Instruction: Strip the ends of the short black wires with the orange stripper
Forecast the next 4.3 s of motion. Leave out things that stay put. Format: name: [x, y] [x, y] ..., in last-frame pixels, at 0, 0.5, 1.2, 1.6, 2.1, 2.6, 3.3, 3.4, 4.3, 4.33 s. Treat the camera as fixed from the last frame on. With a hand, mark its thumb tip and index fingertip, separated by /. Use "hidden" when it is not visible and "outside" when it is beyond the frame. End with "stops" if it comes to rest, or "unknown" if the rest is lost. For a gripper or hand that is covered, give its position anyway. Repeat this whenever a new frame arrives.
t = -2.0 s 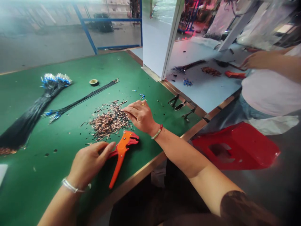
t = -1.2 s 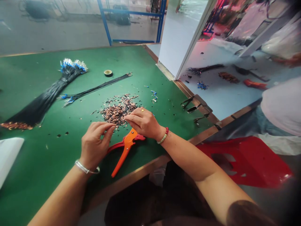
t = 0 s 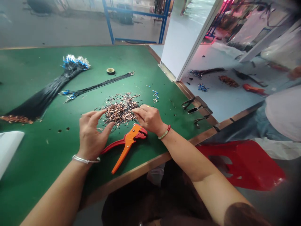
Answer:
short black wire: [131, 111] [121, 121] [123, 119] [124, 119] [124, 119] [124, 120] [122, 124] [121, 124] [132, 109] [131, 109]
left hand: [113, 123]/[108, 113] [116, 125]/[116, 124] [118, 125]/[117, 125] [118, 124]/[119, 123] [118, 125]/[119, 124] [118, 126]/[119, 124] [116, 127]/[115, 132] [115, 127]/[115, 132] [98, 120]/[100, 123] [101, 120]/[102, 123]
right hand: [134, 114]/[131, 113] [129, 120]/[127, 120] [131, 117]/[128, 118] [130, 118]/[128, 116] [130, 119]/[126, 117] [129, 120]/[126, 119] [129, 123]/[125, 124] [129, 124]/[125, 124] [139, 111]/[134, 109] [138, 112]/[133, 109]

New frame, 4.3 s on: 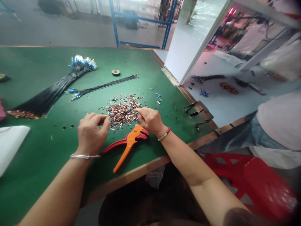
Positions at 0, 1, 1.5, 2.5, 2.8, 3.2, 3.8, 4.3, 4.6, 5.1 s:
orange wire stripper: [130, 139] [101, 117] [111, 117] hidden hidden [115, 117] stops
short black wire: [135, 110] [145, 103] [139, 111] [131, 119] [130, 119] [130, 120] stops
left hand: [107, 119]/[107, 122] [114, 123]/[110, 118] [128, 130]/[118, 121] unknown
right hand: [141, 113]/[137, 110] [148, 106]/[146, 108] [143, 114]/[141, 113] [135, 120]/[133, 118] [132, 124]/[129, 119] [133, 125]/[132, 123] stops

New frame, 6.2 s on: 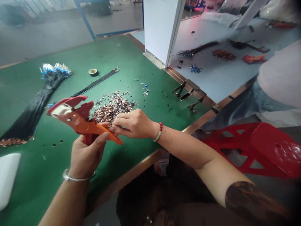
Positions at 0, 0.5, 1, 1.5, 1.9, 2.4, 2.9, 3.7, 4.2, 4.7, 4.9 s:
orange wire stripper: [85, 126] [91, 124] [99, 127] [100, 125] [99, 125] [99, 126] [100, 127] [103, 125] stops
short black wire: [111, 126] [121, 103] [122, 102] [119, 107] [119, 107] [120, 105] [121, 105] [122, 101] [121, 102] stops
left hand: [108, 132]/[104, 124] [109, 133]/[108, 126] [117, 138]/[116, 131] [117, 137]/[117, 132] [116, 134]/[115, 133] [117, 133]/[116, 136] [115, 132]/[113, 140] [114, 132]/[118, 129] [114, 132]/[118, 129] [115, 132]/[117, 131] [115, 131]/[117, 133]
right hand: [113, 128]/[115, 126] [124, 108]/[121, 107] [125, 104]/[123, 103] [123, 109]/[121, 109] [123, 108]/[121, 109] [124, 107]/[122, 107] [124, 106]/[122, 106] [125, 103]/[123, 103] [124, 105]/[122, 104] stops

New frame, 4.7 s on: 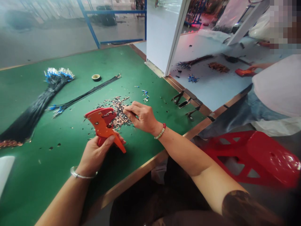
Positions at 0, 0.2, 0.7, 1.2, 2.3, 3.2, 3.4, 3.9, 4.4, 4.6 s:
left hand: [115, 137]/[117, 135] [115, 136]/[116, 137] [115, 134]/[116, 142] [111, 134]/[111, 147] [114, 137]/[116, 135] [111, 134]/[113, 146] [115, 136]/[117, 134] [113, 136]/[117, 134] [112, 135]/[115, 137] [112, 135]/[114, 139]

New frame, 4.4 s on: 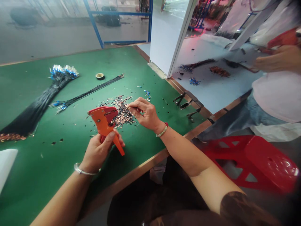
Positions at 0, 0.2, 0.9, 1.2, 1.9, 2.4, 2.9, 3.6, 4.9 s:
orange wire stripper: [104, 127] [104, 127] [106, 129] [106, 129] [106, 128] [112, 132] [121, 143] stops
short black wire: [126, 106] [126, 106] [126, 106] [126, 107] [126, 107] [132, 101] [119, 118] [115, 123] [115, 124]
left hand: [115, 132]/[117, 134] [115, 132]/[116, 136] [119, 134]/[118, 143] [123, 138]/[119, 136] [122, 135]/[119, 134] [119, 139]/[118, 141] [107, 131]/[102, 121] [107, 130]/[108, 129] [111, 131]/[112, 130]
right hand: [130, 108]/[128, 109] [130, 108]/[128, 108] [130, 108]/[128, 108] [130, 109]/[128, 109] [129, 109]/[128, 109] [135, 102]/[132, 102] [123, 120]/[120, 119] [122, 121]/[120, 121] [123, 122]/[119, 121]

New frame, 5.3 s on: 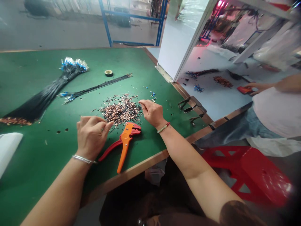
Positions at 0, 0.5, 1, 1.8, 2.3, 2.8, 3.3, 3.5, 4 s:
orange wire stripper: [125, 139] [125, 139] [98, 117] [105, 119] [106, 121] [107, 121] [107, 121] [107, 121] hidden
short black wire: [138, 102] [141, 100] [141, 99] [126, 120] [124, 122] stops
left hand: [110, 123]/[107, 128] [130, 152]/[116, 148] [112, 126]/[111, 121] [121, 130]/[120, 124] [121, 131]/[117, 126] unknown
right hand: [143, 103]/[140, 102] [144, 103]/[141, 101] [145, 102]/[142, 101] [127, 119]/[130, 126] [123, 123]/[132, 131] [123, 122]/[131, 131] stops

